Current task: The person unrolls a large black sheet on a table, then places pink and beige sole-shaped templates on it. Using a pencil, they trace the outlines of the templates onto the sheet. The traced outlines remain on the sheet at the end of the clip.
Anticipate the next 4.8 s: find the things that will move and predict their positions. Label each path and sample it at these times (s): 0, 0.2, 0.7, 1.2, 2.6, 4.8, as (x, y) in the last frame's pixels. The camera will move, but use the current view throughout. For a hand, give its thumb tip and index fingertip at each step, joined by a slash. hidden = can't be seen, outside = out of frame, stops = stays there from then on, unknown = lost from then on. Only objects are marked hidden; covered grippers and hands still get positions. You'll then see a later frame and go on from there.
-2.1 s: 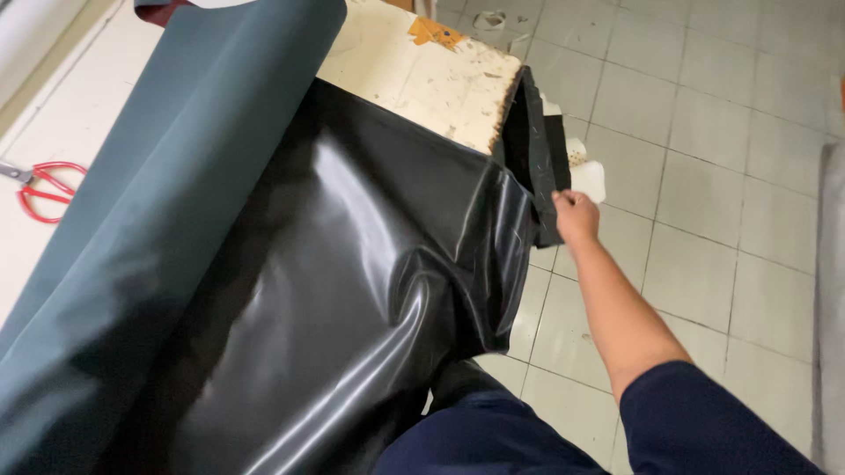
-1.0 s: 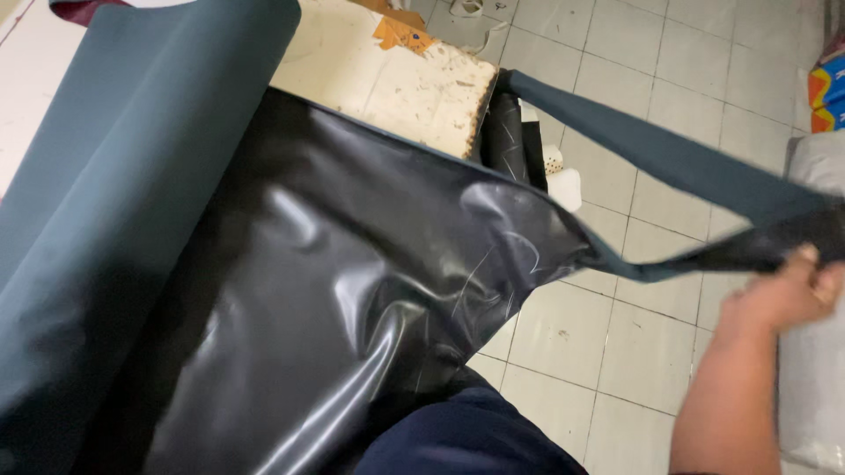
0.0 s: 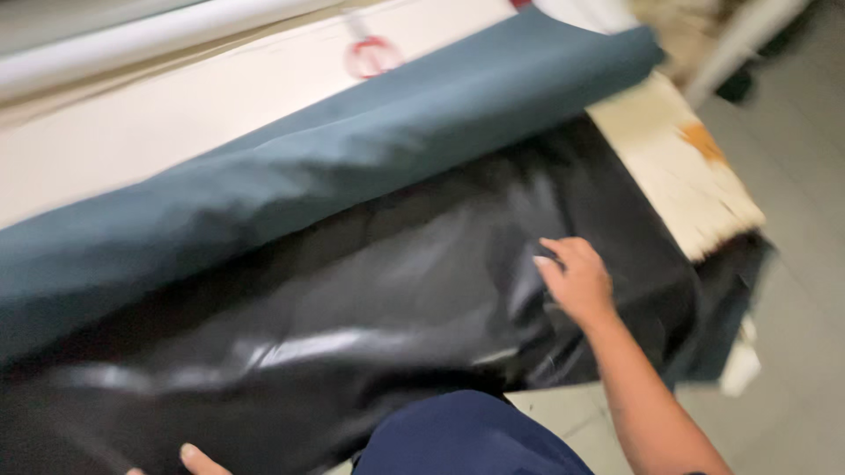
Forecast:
black sheet roll with teal backing: (357, 257) (357, 257) (287, 276) (355, 229) (440, 180) (358, 248)
right hand: (547, 262)/(551, 243) (436, 189)/(441, 151) (388, 92)/(401, 76) (461, 80)/(463, 62) (643, 68)/(644, 79) (476, 127)/(483, 104)

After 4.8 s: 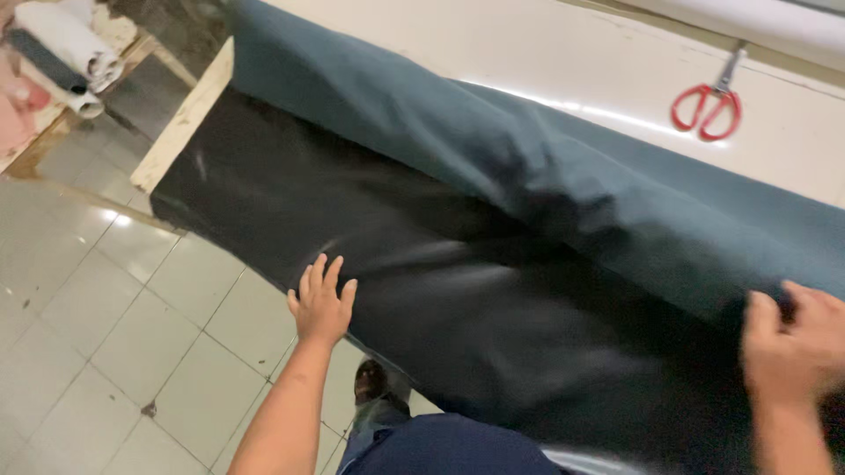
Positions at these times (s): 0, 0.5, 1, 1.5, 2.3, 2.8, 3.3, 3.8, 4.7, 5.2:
black sheet roll with teal backing: (502, 264) (423, 207) (409, 189) (449, 204) (518, 254) (531, 247) (517, 227) (472, 214) (583, 246) (573, 250)
red-handled scissors: (713, 100) (713, 100) (713, 100) (713, 100) (713, 100) (713, 100) (713, 100) (718, 117) (449, 189) (444, 151)
thin pencil: hidden hidden hidden hidden (581, 314) (612, 288) hidden hidden hidden (480, 339)
left hand: (353, 283)/(338, 259) (203, 217)/(210, 231) (206, 223)/(210, 230) (224, 200)/(219, 214) (421, 124)/(438, 59) (404, 142)/(425, 71) (418, 137)/(443, 59) (419, 141)/(429, 77) (452, 79)/(456, 34) unknown
right hand: (741, 299)/(784, 290) (530, 203)/(582, 141) (539, 192)/(595, 144) unknown

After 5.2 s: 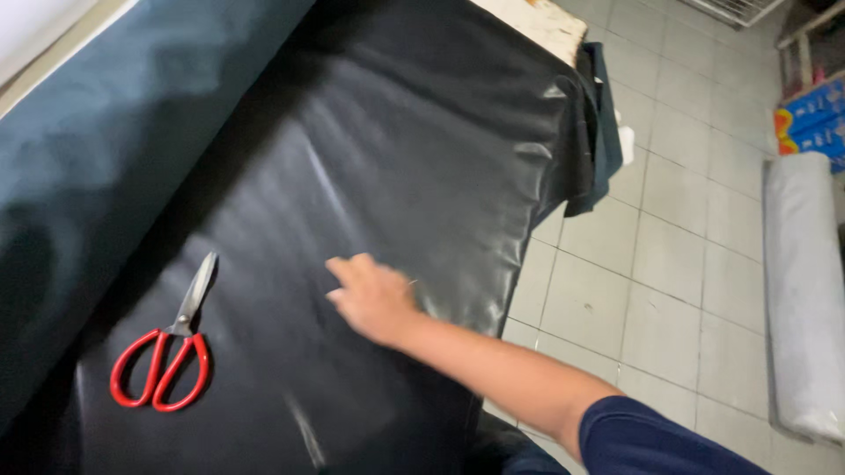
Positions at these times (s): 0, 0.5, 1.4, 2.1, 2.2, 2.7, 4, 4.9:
black sheet roll with teal backing: (290, 206) (295, 218) (263, 244) (208, 227) (208, 221) (292, 225) (339, 183) (281, 277)
thin pencil: (412, 281) (427, 271) (326, 127) (220, 102) (226, 104) hidden hidden hidden
right hand: (327, 300)/(329, 263) (356, 287)/(360, 254) (265, 48)/(275, 75) (119, 11)/(151, 43) (117, 14)/(153, 45) (480, 141)/(491, 122) (635, 87)/(645, 78) (500, 86)/(507, 83)

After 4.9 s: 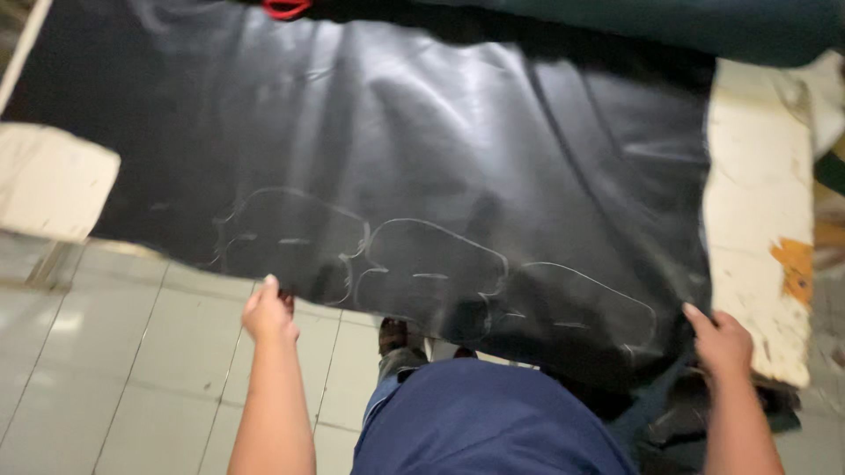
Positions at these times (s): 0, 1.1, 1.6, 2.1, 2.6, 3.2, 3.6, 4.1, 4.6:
thin pencil: hidden hidden hidden hidden (566, 250) (498, 238) (456, 230) (263, 214) (312, 199)
left hand: (268, 270)/(274, 276) (280, 288)/(280, 291) (290, 289)/(282, 286) (309, 330)/(284, 326) (345, 302)/(325, 281) (245, 247)/(233, 223) (214, 251)/(202, 221) (244, 243)/(241, 210) (134, 166)/(129, 137)
right hand: (682, 300)/(697, 315) (697, 282)/(709, 288) (709, 265)/(722, 271) (708, 242)/(721, 230) (552, 249)/(557, 223) (517, 245)/(531, 230) (448, 233)/(470, 215) (269, 217)/(259, 187) (304, 200)/(314, 191)

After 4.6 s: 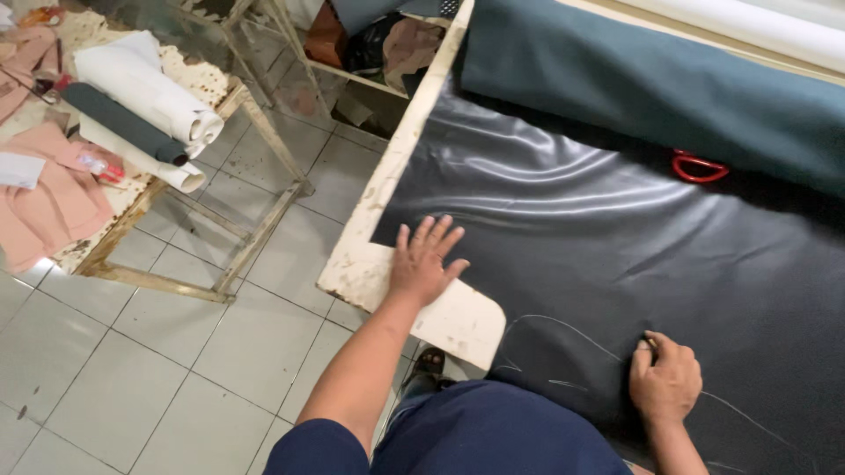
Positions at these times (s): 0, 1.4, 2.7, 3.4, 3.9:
thin pencil: (650, 343) (642, 347) (662, 393) (663, 376) (663, 366)
left hand: (467, 265)/(461, 230) (423, 266)/(416, 236) (436, 256)/(430, 223) (432, 262)/(422, 225) (408, 305)/(403, 271)
right hand: (640, 342)/(648, 334) (635, 346)/(645, 342) (658, 391)/(681, 384) (658, 378)/(677, 369) (662, 343)/(678, 338)

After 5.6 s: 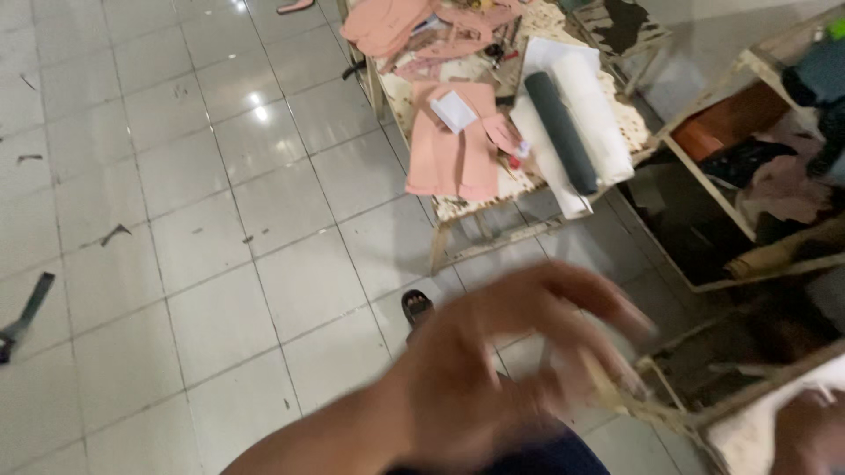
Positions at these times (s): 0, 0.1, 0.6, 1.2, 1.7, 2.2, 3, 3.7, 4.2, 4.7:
stack of pink sole templates: (383, 21) (383, 21) (383, 21) (383, 21) (383, 21) (383, 21) (411, 62) (411, 52) (434, 97) (444, 204)
thin pencil: hidden (719, 290) (455, 61) hidden hidden hidden hidden hidden hidden hidden
left hand: (561, 381)/(581, 375) (480, 229)/(492, 234) (365, 138)/(367, 152) (349, 32)/(348, 48) outside outside outside outside outside outside
right hand: (786, 344)/(802, 332) (716, 290)/(721, 277) (438, 53)/(452, 32) (412, 42)/(428, 22) (395, 30)/(413, 24) (405, 41)/(427, 43) (399, 96)/(414, 121) (415, 82)/(414, 94) (431, 142)/(438, 147) (401, 257)/(421, 263)

